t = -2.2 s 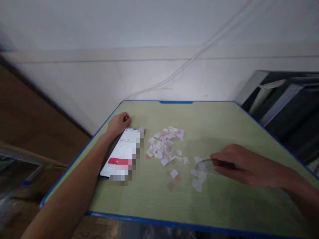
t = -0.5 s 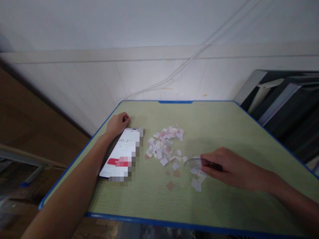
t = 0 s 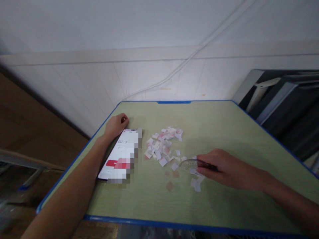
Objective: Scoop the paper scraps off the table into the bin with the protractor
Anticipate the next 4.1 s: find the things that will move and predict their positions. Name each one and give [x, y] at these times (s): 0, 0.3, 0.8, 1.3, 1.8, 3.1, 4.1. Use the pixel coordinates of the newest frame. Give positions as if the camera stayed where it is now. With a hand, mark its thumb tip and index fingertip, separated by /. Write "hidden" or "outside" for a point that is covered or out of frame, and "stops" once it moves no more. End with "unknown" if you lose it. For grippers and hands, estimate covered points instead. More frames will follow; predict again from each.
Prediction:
clear plastic protractor: [196, 167] [196, 167] [197, 168] [193, 174] [191, 176] [201, 163] [206, 151]
bunch of white paper scraps: [197, 179] [197, 179] [197, 179] [194, 185] [194, 189] stops
right hand: [195, 168]/[204, 175] [197, 169]/[205, 176] [197, 170]/[202, 174] [194, 177]/[200, 182] [193, 177]/[198, 182] [198, 164]/[210, 170] [204, 151]/[216, 158]

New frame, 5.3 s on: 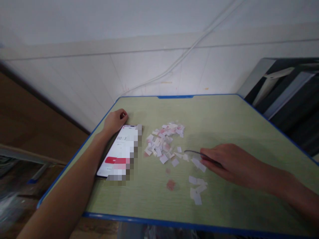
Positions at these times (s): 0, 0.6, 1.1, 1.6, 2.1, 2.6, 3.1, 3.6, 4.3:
clear plastic protractor: [201, 158] [201, 157] [201, 159] [201, 158] [201, 159] [199, 163] stops
right hand: [202, 160]/[204, 164] [202, 159]/[204, 163] [201, 161]/[202, 163] [201, 161]/[204, 165] [201, 161]/[202, 164] [204, 164]/[205, 170] stops

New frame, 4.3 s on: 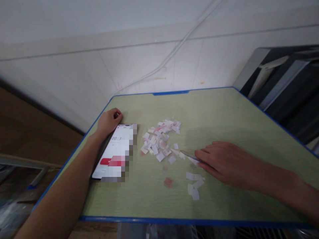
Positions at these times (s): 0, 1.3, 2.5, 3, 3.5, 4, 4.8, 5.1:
clear plastic protractor: [197, 159] [195, 165] [195, 145] [197, 141] [208, 162] [195, 155] [201, 162] [205, 164]
right hand: [200, 159]/[203, 165] [203, 161]/[203, 169] [196, 143]/[200, 150] [197, 144]/[203, 149] [203, 161]/[213, 170] [193, 153]/[202, 161] [197, 161]/[209, 167] [201, 165]/[214, 171]

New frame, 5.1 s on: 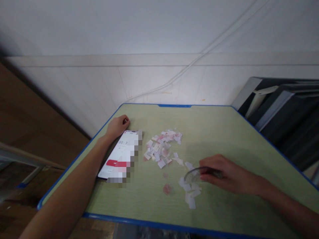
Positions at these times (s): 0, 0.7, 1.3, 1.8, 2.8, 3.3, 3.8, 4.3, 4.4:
clear plastic protractor: [202, 175] [207, 163] [204, 163] [208, 170] [205, 191] [214, 211] [210, 194] [206, 180] [205, 170]
bunch of white paper scraps: [191, 192] [191, 192] [191, 192] [194, 192] [209, 214] [219, 229] [221, 229] stops
right hand: [199, 175]/[211, 183] [202, 163]/[214, 170] [200, 162]/[211, 169] [204, 171]/[218, 177] [201, 194]/[214, 197] [217, 219]/[227, 209] unknown

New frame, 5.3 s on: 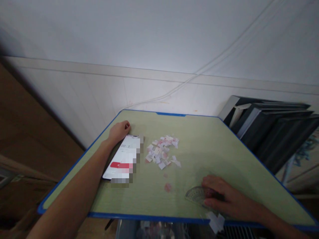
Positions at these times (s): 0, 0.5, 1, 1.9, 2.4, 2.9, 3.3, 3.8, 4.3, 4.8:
clear plastic protractor: [202, 197] [216, 214] [196, 171] [198, 162] [195, 160] [187, 156] [204, 162] [200, 164] [204, 166] [216, 207]
bunch of white paper scraps: [216, 221] [216, 230] hidden hidden hidden hidden hidden hidden hidden hidden
few small white paper scraps: [175, 161] [175, 161] [175, 161] [179, 162] [181, 164] [181, 162] [189, 169] [195, 184] [200, 195] [209, 224]
right hand: [202, 201]/[208, 203] [216, 220]/[220, 217] [193, 170]/[203, 177] [196, 160]/[204, 167] [193, 158]/[200, 165] [186, 155]/[193, 160] [199, 161]/[209, 164] [196, 162]/[207, 166] [201, 169]/[212, 171] [216, 206]/[227, 205]

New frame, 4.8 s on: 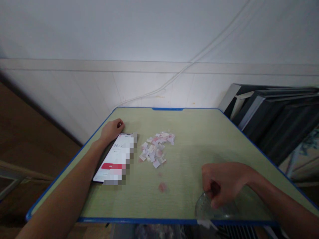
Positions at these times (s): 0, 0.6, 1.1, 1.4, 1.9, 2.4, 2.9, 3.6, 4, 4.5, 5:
clear plastic protractor: [213, 206] [194, 160] [181, 177] [184, 168] [189, 167] [189, 180] [188, 164] [188, 163] [186, 164] [186, 168] [186, 169]
right hand: [214, 204]/[226, 203] [189, 158]/[202, 164] [179, 174]/[188, 176] [177, 166]/[190, 169] [183, 164]/[195, 167] [181, 176]/[196, 176] [181, 160]/[193, 165] [183, 157]/[192, 162] [182, 158]/[191, 164] [181, 162]/[191, 167] [180, 163]/[191, 168]

